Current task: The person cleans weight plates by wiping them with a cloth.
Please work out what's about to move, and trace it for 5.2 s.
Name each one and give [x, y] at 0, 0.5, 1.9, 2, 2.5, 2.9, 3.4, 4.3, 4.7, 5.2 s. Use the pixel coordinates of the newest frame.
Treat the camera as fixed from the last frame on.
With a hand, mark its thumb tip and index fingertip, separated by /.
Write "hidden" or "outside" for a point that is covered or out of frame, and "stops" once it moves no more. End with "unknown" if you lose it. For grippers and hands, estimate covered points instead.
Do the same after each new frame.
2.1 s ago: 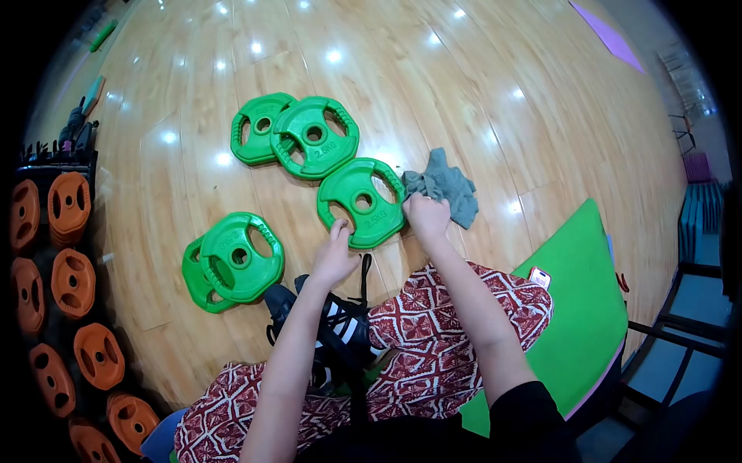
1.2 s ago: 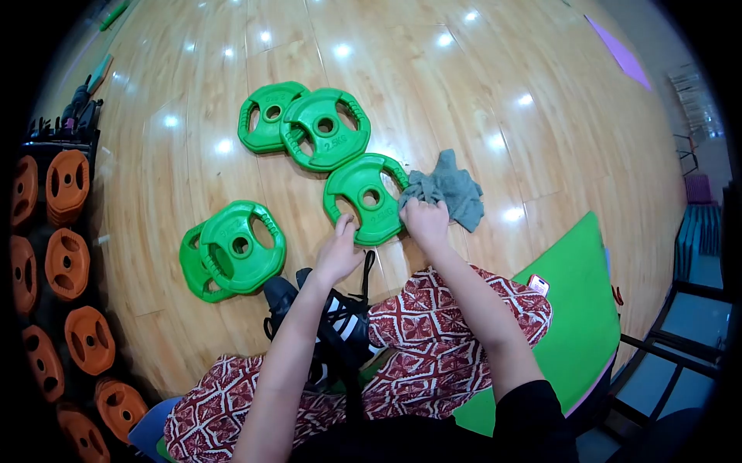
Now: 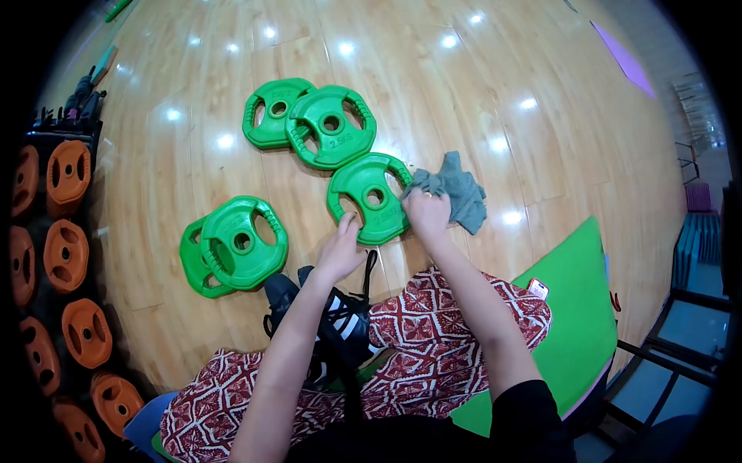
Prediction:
right hand: [412, 198]/[417, 204] [400, 220]/[405, 227] [387, 230]/[393, 235] [387, 232]/[392, 237] [382, 234]/[385, 238] [409, 224]/[411, 228] [423, 216]/[423, 220] [426, 213]/[425, 216] [414, 211]/[416, 215] [413, 219]/[414, 222]

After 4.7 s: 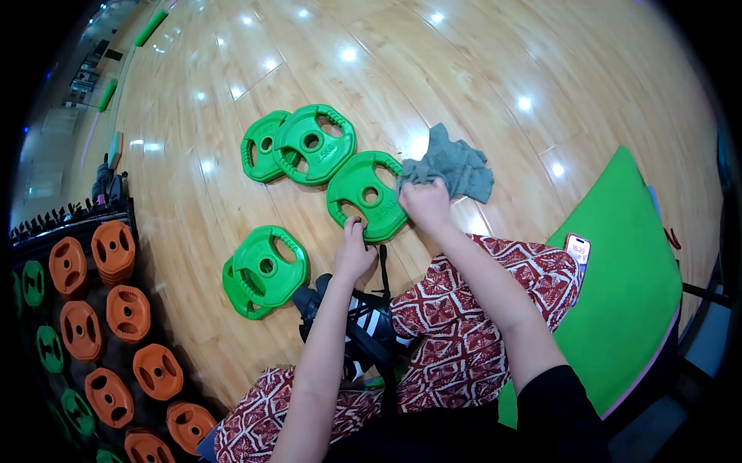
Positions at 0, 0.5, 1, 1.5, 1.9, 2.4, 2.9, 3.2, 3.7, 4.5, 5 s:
green weight plate: [370, 196] [370, 196] [370, 195] [370, 196] [371, 196] [376, 215] [377, 220] stops
grey cleaning cloth: [450, 167] [447, 168] [441, 177] [444, 176] [444, 174] [456, 163] [450, 167] [440, 171] [437, 176] [437, 179] [440, 172]
left hand: [371, 249]/[363, 226] [374, 249]/[362, 225] [372, 248]/[362, 224] [368, 248]/[363, 224] [362, 246]/[360, 223] [390, 265]/[380, 248] stops
right hand: [407, 197]/[410, 200] [408, 204]/[410, 207] [384, 228]/[389, 232] [390, 218]/[396, 223] [394, 224]/[396, 227] [414, 187]/[420, 193] [417, 203]/[423, 206] [409, 215]/[416, 217] [408, 224]/[414, 228] [400, 249]/[407, 249] [415, 210]/[422, 214]

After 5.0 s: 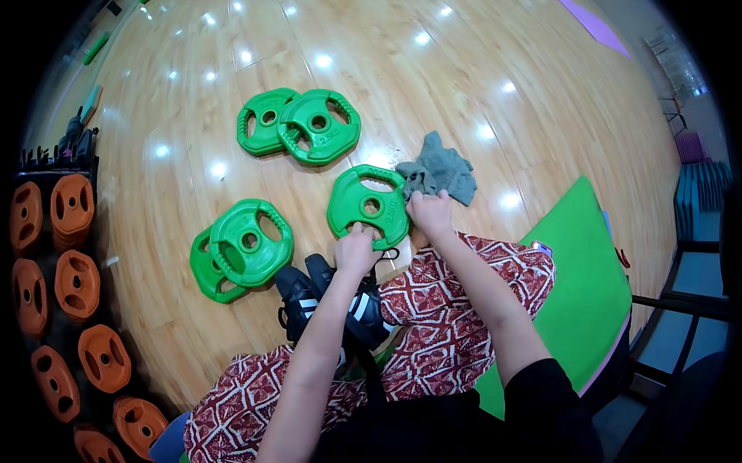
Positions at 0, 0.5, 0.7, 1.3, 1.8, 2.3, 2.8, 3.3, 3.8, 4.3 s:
grey cleaning cloth: [439, 171] [435, 175] [436, 173] [432, 175] [423, 171] [415, 165] [403, 167] [402, 168] [407, 169] [411, 165]
right hand: [411, 203]/[417, 207] [399, 218]/[407, 222] [407, 210]/[415, 213] [399, 216]/[405, 219] [353, 174]/[361, 178] [358, 165]/[365, 170] [345, 190]/[354, 191] [379, 198]/[386, 197] [378, 217]/[388, 219] [396, 185]/[406, 191]

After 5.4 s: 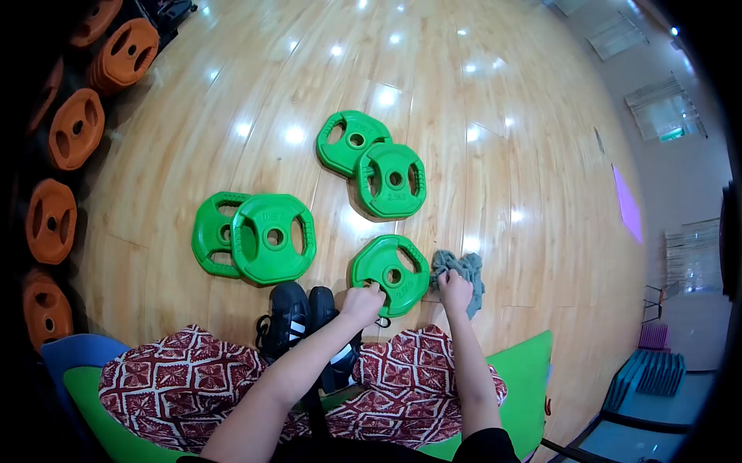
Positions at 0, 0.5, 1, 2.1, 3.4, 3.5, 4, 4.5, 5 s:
grey cleaning cloth: [460, 273] [468, 278] [467, 283] [458, 287] [451, 307] [451, 312] [434, 333] [432, 344] [443, 324]
left hand: [374, 312]/[375, 299] [376, 315]/[379, 303] [384, 320]/[384, 306] [382, 306]/[382, 301] [325, 375]/[331, 368] [329, 375]/[334, 367] [319, 404]/[326, 402] [323, 403]/[328, 397] [256, 329]/[259, 324]
right hand: [445, 273]/[448, 281] [447, 278]/[449, 283] [418, 276]/[422, 283] [419, 299]/[416, 296] [380, 333]/[386, 336] [380, 347]/[389, 350] [373, 369]/[379, 367] [367, 362]/[374, 364] [411, 316]/[410, 317]

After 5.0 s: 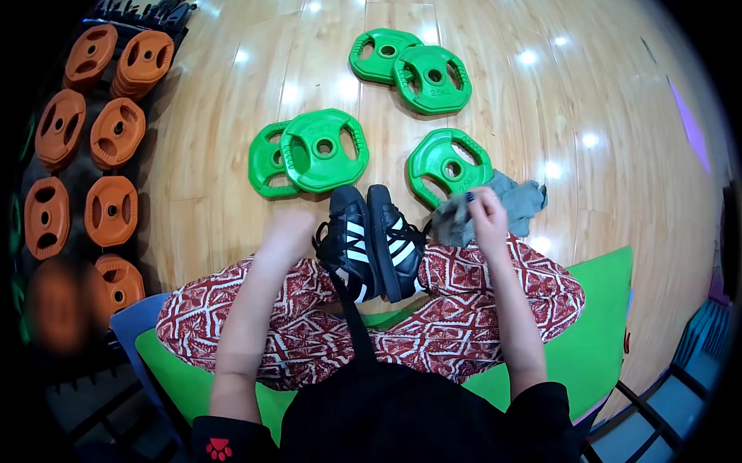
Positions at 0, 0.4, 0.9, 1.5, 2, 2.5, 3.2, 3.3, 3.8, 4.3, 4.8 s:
green weight plate: [451, 169] [452, 169] [451, 170] [449, 171] [450, 171] [450, 169] [456, 104] [454, 99] [448, 87] [474, 96] [473, 104]
grey cleaning cloth: [506, 206] [513, 202] [522, 194] [519, 193] [531, 191] [533, 193] [527, 153] [518, 142] [526, 128] [536, 135] [519, 102]
left hand: [307, 232]/[310, 227] [438, 213]/[443, 198] [444, 215]/[444, 199] [449, 218]/[445, 199] [449, 218]/[448, 200] [450, 216]/[446, 204] [470, 68]/[459, 89] [465, 67]/[457, 87] [445, 76]/[437, 74] [484, 104]/[478, 103] [461, 121]/[458, 112]
right hand: [470, 199]/[469, 202] [457, 199]/[460, 190] [457, 190]/[463, 182] [457, 195]/[463, 188] [488, 171]/[493, 171] [497, 177]/[499, 173] [522, 72]/[521, 77] [500, 72]/[500, 77] [505, 83]/[502, 84] [550, 135]/[549, 123] [529, 94]/[527, 92]

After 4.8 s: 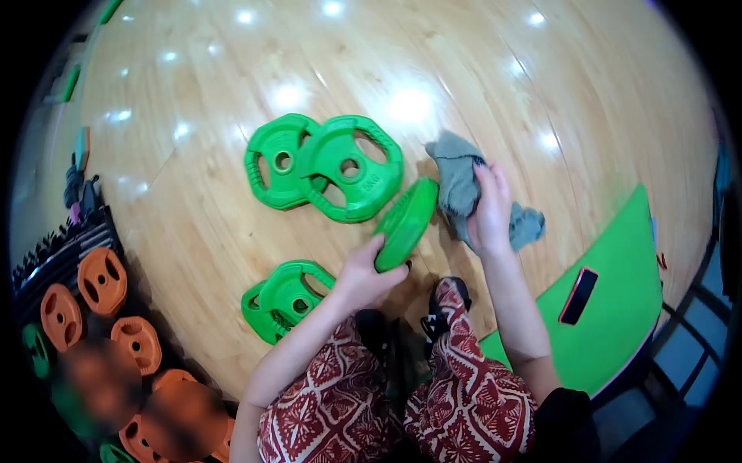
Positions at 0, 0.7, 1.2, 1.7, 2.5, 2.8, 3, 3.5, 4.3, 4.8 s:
green weight plate: [407, 223] [357, 266] [360, 244] [358, 259] [365, 264] [365, 267] [365, 264] [365, 267] [368, 264] [370, 263]
grey cleaning cloth: [463, 185] [471, 231] [444, 223] [472, 229] [470, 234] [466, 234] [478, 232] [467, 234] [481, 229] [481, 227]
left hand: [402, 268]/[395, 242] [366, 286]/[367, 284] [356, 289]/[352, 287] [334, 283]/[339, 279] [337, 282]/[341, 285] [333, 279]/[337, 287] [335, 279]/[337, 283] [335, 279]/[339, 283] [342, 282]/[343, 283] [341, 284]/[343, 288]
right hand: [473, 162]/[469, 158] [344, 230]/[356, 226] [403, 149]/[413, 156] [340, 208]/[349, 205] [362, 221]/[375, 221] [362, 237]/[370, 234] [385, 208]/[394, 211] [371, 245]/[379, 240] [400, 188]/[409, 193] [396, 194]/[403, 196]

